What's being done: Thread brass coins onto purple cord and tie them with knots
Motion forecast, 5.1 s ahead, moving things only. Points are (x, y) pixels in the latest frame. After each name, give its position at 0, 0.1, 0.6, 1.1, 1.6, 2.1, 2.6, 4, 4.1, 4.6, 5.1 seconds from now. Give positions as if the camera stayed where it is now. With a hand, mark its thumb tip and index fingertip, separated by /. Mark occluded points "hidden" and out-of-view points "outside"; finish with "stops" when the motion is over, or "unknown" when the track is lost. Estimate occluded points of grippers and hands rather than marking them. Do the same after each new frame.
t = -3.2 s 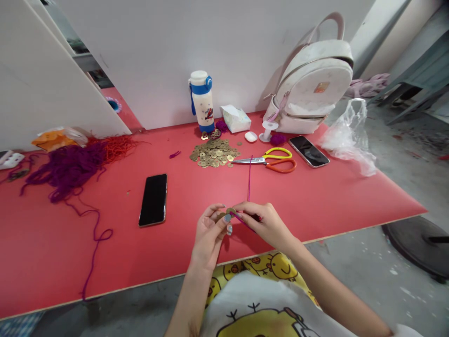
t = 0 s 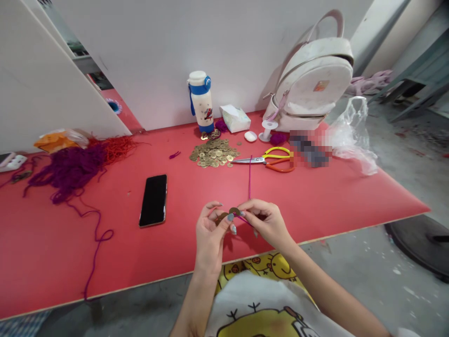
purple cord strung with brass coins: (233, 213) (233, 213) (232, 213) (233, 214) (231, 219) (220, 220) (224, 219) (236, 205) (237, 205) (238, 210) (234, 215)
left hand: (234, 214)/(220, 206) (234, 214)/(220, 206) (232, 214)/(220, 206) (232, 214)/(218, 207) (234, 219)/(222, 211) (218, 222)/(211, 212) (223, 221)/(215, 211) (228, 207)/(235, 203) (234, 205)/(244, 208) (241, 208)/(249, 219) (234, 204)/(240, 212)
right hand: (239, 210)/(234, 214) (239, 210)/(234, 215) (241, 212)/(234, 215) (241, 213)/(233, 215) (234, 212)/(231, 217) (329, 161)/(328, 165) (248, 213)/(244, 187) (240, 196)/(247, 214) (241, 189)/(248, 205) (245, 181)/(252, 194) (247, 179)/(251, 190)

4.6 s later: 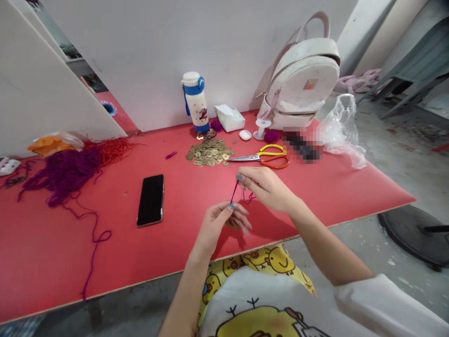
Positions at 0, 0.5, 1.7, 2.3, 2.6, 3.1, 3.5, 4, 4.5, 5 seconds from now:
purple cord strung with brass coins: (232, 206) (229, 211) (222, 217) (222, 220) (221, 220) (223, 223) (223, 221) (207, 223) (186, 221) (206, 210)
left hand: (235, 203)/(244, 214) (229, 200)/(235, 208) (216, 215)/(223, 213) (222, 221)/(224, 221) (223, 222)/(224, 218) (222, 219)/(222, 219) (222, 218)/(221, 219) (206, 223)/(204, 226) (182, 220)/(181, 222) (203, 209)/(205, 209)
right hand: (239, 177)/(246, 189) (241, 176)/(245, 187) (246, 211)/(240, 218) (232, 218)/(227, 220) (234, 216)/(230, 217) (232, 228)/(231, 233) (227, 227)/(226, 233) (266, 195)/(259, 197) (289, 185)/(286, 184) (253, 181)/(254, 186)

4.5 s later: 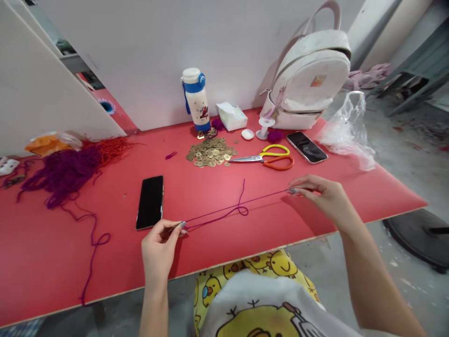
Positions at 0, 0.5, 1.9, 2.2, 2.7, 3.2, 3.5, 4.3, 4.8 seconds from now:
purple cord strung with brass coins: (187, 226) (207, 214) (220, 163) (213, 159) (212, 158) stops
left hand: (182, 224)/(181, 226) (204, 213)/(205, 213) (216, 159)/(217, 158) (210, 157)/(211, 156) (207, 155)/(207, 153) stops
right hand: (294, 188)/(291, 186) (256, 184)/(257, 189) (218, 151)/(213, 152) (221, 147)/(217, 150) (221, 151)/(215, 151) (222, 153)/(215, 154) (222, 155)/(214, 156) stops

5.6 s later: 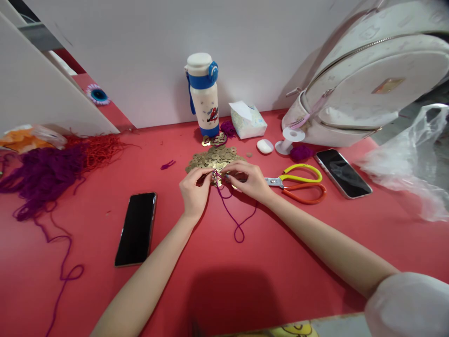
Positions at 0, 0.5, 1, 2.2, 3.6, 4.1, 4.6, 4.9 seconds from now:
purple cord strung with brass coins: (216, 179) (217, 179) (218, 179) (218, 180) (225, 189) (233, 245) (236, 248) (239, 244)
left hand: (212, 173)/(216, 171) (211, 173)/(215, 171) (213, 174)/(217, 173) (213, 175)/(218, 174) (223, 190)/(222, 174) (236, 258)/(237, 231) (238, 255)/(242, 256) (235, 257)/(243, 252)
right hand: (229, 176)/(221, 174) (227, 180)/(219, 173) (226, 179)/(220, 174) (225, 179)/(219, 173) (241, 187)/(236, 188) (267, 240)/(259, 239) (259, 249)/(249, 246) (259, 258)/(249, 241)

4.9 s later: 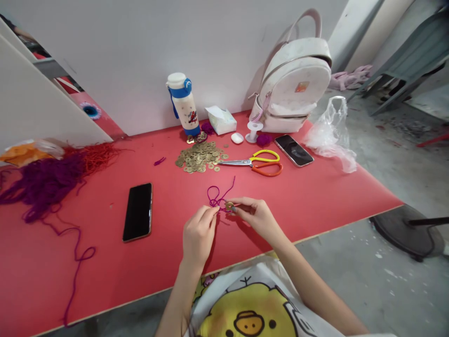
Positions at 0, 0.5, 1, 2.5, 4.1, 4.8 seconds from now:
single brass coin: (229, 205) (236, 205) (233, 207) (222, 210) (227, 222) (227, 222)
right hand: (231, 210)/(226, 203) (237, 204)/(234, 202) (233, 205)/(233, 206) (223, 211)/(216, 204) unknown

